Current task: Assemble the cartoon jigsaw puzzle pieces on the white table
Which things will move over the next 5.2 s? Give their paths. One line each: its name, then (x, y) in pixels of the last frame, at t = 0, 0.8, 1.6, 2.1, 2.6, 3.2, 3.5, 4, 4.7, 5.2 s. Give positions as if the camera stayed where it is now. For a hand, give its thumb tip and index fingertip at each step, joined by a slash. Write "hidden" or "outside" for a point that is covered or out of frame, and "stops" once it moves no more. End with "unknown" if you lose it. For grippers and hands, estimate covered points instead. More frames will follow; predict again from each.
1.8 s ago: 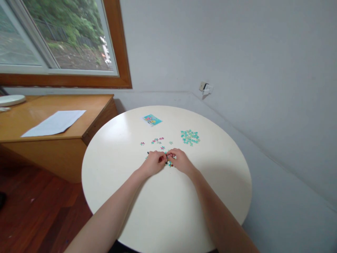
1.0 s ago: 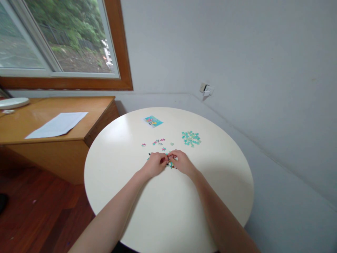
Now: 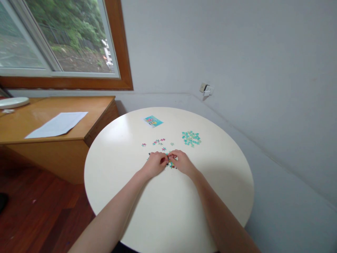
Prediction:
left hand: (165, 161)/(168, 164) (166, 162)/(168, 166) (166, 159)/(168, 162) (166, 161)/(169, 164) (167, 160)/(168, 164) (166, 160)/(168, 164) (166, 158)/(168, 161) (165, 154)/(166, 156) (166, 158)/(168, 157) (169, 165)/(173, 162)
right hand: (171, 158)/(167, 158) (170, 158)/(167, 160) (171, 158)/(166, 159) (171, 158)/(166, 160) (171, 158)/(166, 159) (170, 156)/(166, 158) (170, 155)/(166, 156) (167, 158)/(163, 153) (174, 155)/(175, 154) (176, 169)/(175, 169)

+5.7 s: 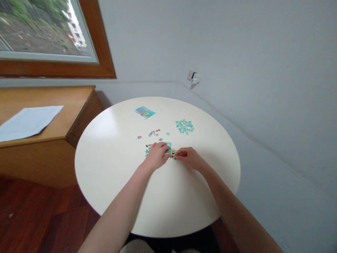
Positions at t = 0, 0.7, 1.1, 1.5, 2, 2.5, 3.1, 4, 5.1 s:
left hand: (169, 154)/(171, 150) (168, 154)/(171, 150) (169, 154)/(171, 150) (167, 152)/(171, 151) (167, 152)/(170, 150) (167, 152)/(170, 151) (167, 152)/(171, 151) (167, 153)/(170, 151) (151, 140)/(155, 139)
right hand: (176, 158)/(175, 158) (175, 158)/(175, 158) (176, 160)/(178, 159) (172, 161)/(175, 159) (171, 159)/(173, 159) (171, 160)/(173, 160) (173, 160)/(172, 159) (176, 161)/(171, 161) (169, 162)/(166, 150)

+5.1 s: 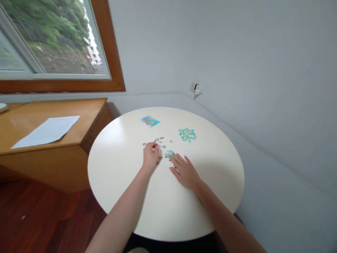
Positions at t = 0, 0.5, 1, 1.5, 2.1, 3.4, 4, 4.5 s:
left hand: (155, 147)/(158, 146) (146, 148)/(149, 147) (157, 162)/(158, 157) (162, 167)/(163, 160) (163, 168)/(167, 168) (163, 169)/(160, 169) (163, 169)/(162, 167) (163, 170)/(162, 171)
right hand: (171, 168)/(169, 156) (170, 167)/(168, 156) (171, 166)/(170, 154) (173, 161)/(171, 153) (178, 158)/(174, 152) (182, 156)/(177, 156) stops

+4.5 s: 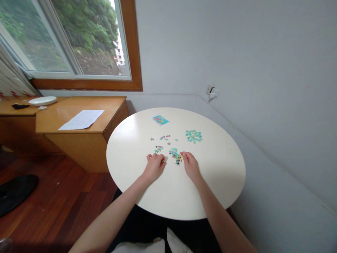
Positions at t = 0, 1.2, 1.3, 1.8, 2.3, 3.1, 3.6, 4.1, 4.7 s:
small yellow-green puzzle piece: (166, 160) (163, 157) (163, 157) (164, 157) (165, 158) (174, 158) (176, 159) (174, 158) (174, 161)
left hand: (165, 163)/(164, 163) (159, 158)/(163, 157) (159, 158)/(162, 157) (160, 158)/(162, 157) (161, 158)/(163, 158) (170, 158)/(172, 158) (171, 158)/(171, 158) (168, 158)/(168, 159) (166, 160)/(169, 161)

